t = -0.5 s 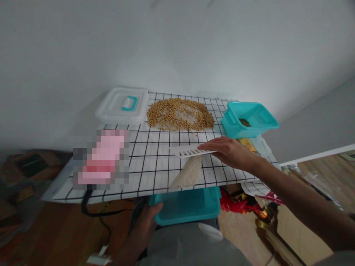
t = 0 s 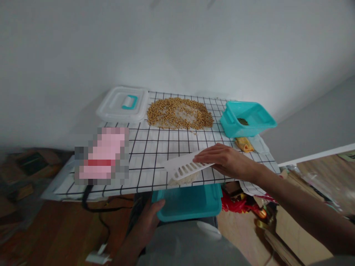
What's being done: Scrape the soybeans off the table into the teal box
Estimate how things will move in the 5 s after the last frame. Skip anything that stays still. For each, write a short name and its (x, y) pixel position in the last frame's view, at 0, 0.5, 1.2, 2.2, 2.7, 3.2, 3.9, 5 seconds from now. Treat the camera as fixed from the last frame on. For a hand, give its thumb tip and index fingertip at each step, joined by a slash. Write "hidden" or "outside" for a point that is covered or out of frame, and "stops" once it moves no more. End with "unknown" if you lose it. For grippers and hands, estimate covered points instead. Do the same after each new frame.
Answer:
white slotted plastic scraper: (187, 166) (190, 179) (197, 170) (200, 182) (209, 192) (198, 148) (203, 176) (216, 179)
teal plastic box: (186, 205) (187, 208) hidden (185, 207) (175, 204) (195, 200) (198, 204) (199, 204)
small pile of white rice: (184, 180) hidden hidden hidden hidden (205, 171) hidden hidden
right hand: (208, 163)/(194, 162) (213, 173)/(196, 175) (221, 163)/(203, 162) (221, 176)/(205, 178) (232, 182)/(214, 186) (219, 146)/(204, 143) (225, 172)/(211, 171) (239, 174)/(225, 172)

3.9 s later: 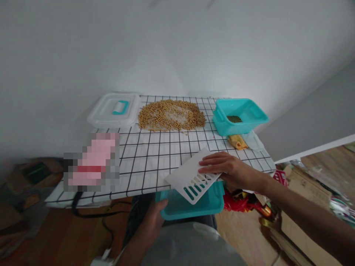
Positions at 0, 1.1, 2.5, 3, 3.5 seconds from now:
white slotted plastic scraper: (192, 177) (204, 179) (223, 190) (219, 170) (215, 188)
teal plastic box: (190, 205) (192, 206) (190, 205) (201, 200) (197, 208)
left hand: (168, 198)/(174, 190) (172, 196)/(178, 191) (179, 195)/(184, 192) (181, 196)/(184, 197) (183, 197)/(188, 188)
right hand: (215, 172)/(199, 171) (228, 173)/(212, 172) (246, 186)/(230, 185) (245, 170)/(228, 165) (239, 185)/(222, 183)

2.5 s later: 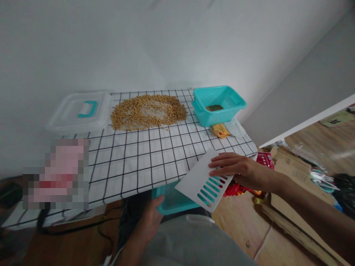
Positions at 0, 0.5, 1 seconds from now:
white slotted plastic scraper: (204, 181) (199, 161) (196, 180)
teal plastic box: (176, 200) (187, 194) (184, 202)
right hand: (226, 174)/(210, 175) (224, 158)/(206, 156) (219, 173)/(202, 174)

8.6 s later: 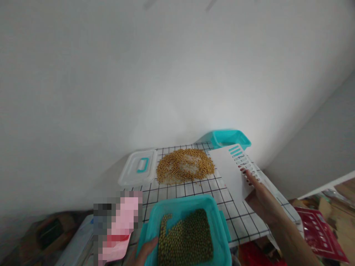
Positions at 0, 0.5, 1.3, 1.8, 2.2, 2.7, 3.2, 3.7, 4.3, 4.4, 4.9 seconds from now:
white slotted plastic scraper: (235, 170) (199, 157) (226, 159) (228, 169) (225, 164) (221, 172) (214, 175) (214, 173) (209, 172) (209, 171) (204, 161)
teal plastic box with beans: (201, 221) (186, 228) stops
right hand: (248, 172)/(242, 164) (209, 161)/(205, 159) (236, 167)/(235, 162) (235, 176)/(233, 173) (232, 170)/(229, 167) (225, 181)/(222, 175) (216, 187)/(214, 177) (217, 187)/(214, 178) (215, 184)/(211, 179) (217, 182)/(212, 177) (215, 159)/(212, 159)

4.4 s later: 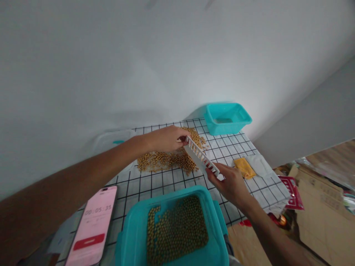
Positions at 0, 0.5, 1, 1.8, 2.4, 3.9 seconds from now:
white slotted plastic scraper: (201, 158) (194, 144) (193, 150) (193, 158) (191, 150) (181, 152)
pile of soybeans mixed with rice: (170, 154) (177, 151) (175, 149) (175, 151) (177, 153) (176, 158)
left hand: (187, 144)/(191, 145) (177, 149)/(181, 145) (178, 153)/(179, 151) (175, 161)/(177, 158) (174, 155)/(175, 152) (161, 162)/(163, 158)
right hand: (210, 171)/(204, 165) (208, 142)/(204, 141) (208, 149)/(203, 148) (209, 157)/(203, 154) (205, 150)/(200, 147) (197, 152)/(193, 150)

